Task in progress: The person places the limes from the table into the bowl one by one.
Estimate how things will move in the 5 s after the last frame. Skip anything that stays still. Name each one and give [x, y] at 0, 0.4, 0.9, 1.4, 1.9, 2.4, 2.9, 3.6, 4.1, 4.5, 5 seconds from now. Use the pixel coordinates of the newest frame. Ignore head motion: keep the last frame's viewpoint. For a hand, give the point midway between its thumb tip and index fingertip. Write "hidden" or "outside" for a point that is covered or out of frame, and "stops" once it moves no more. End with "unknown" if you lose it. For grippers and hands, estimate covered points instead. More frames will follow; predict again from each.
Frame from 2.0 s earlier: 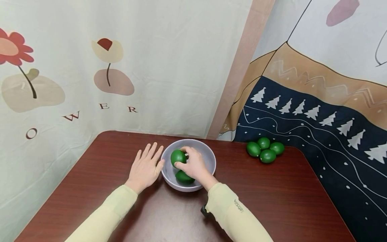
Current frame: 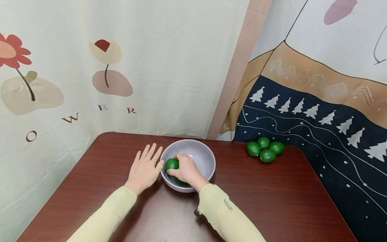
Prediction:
right hand: [165, 166] [164, 165] [172, 162] [180, 159] [191, 156] [207, 151] [219, 151] [235, 150] [243, 150] [250, 150] [257, 150]

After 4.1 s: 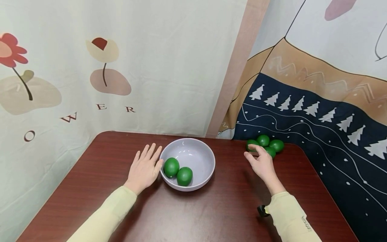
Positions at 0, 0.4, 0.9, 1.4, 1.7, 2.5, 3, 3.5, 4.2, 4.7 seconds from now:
right hand: [242, 149] [250, 149] [256, 149] [262, 149] [264, 150] [266, 151] [264, 151] [262, 151] [261, 154] [260, 156]

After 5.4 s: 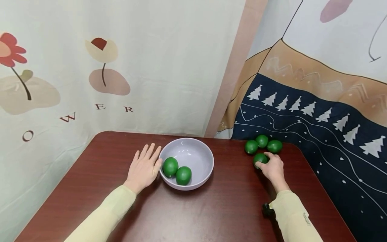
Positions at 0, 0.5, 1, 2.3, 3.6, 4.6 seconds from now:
green lime: [261, 161] [260, 160] [258, 157] [246, 156] [229, 158] [219, 158]
right hand: [256, 158] [256, 157] [255, 155] [242, 153] [225, 155] [214, 155]

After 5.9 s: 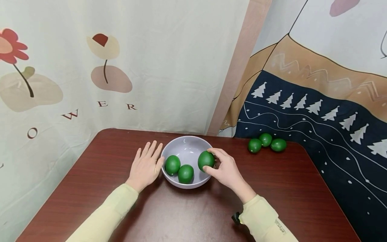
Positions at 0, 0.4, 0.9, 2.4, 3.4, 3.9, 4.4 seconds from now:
green lime: [206, 161] [202, 163] [200, 165] [196, 171] stops
right hand: [200, 160] [196, 162] [193, 164] [188, 171] [188, 170] [193, 165] [199, 160]

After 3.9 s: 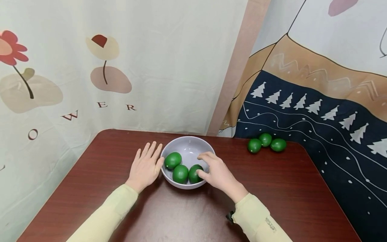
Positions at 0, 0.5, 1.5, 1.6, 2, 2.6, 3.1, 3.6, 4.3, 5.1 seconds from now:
right hand: [192, 165] [199, 161] [216, 153] [218, 152] [227, 149] [236, 147] [242, 145] [247, 145] [251, 144] [252, 143]

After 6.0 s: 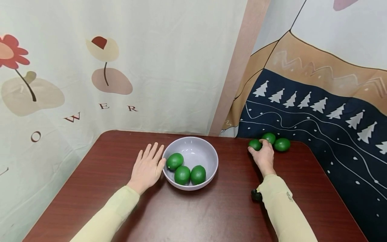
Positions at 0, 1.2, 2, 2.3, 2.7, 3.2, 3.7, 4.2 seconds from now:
green lime: [255, 146] [251, 147] [246, 147] [241, 146] [232, 145] [223, 146] [212, 149] [205, 150]
right hand: [251, 144] [246, 146] [240, 146] [236, 146] [227, 145] [218, 146] [208, 149] [200, 151]

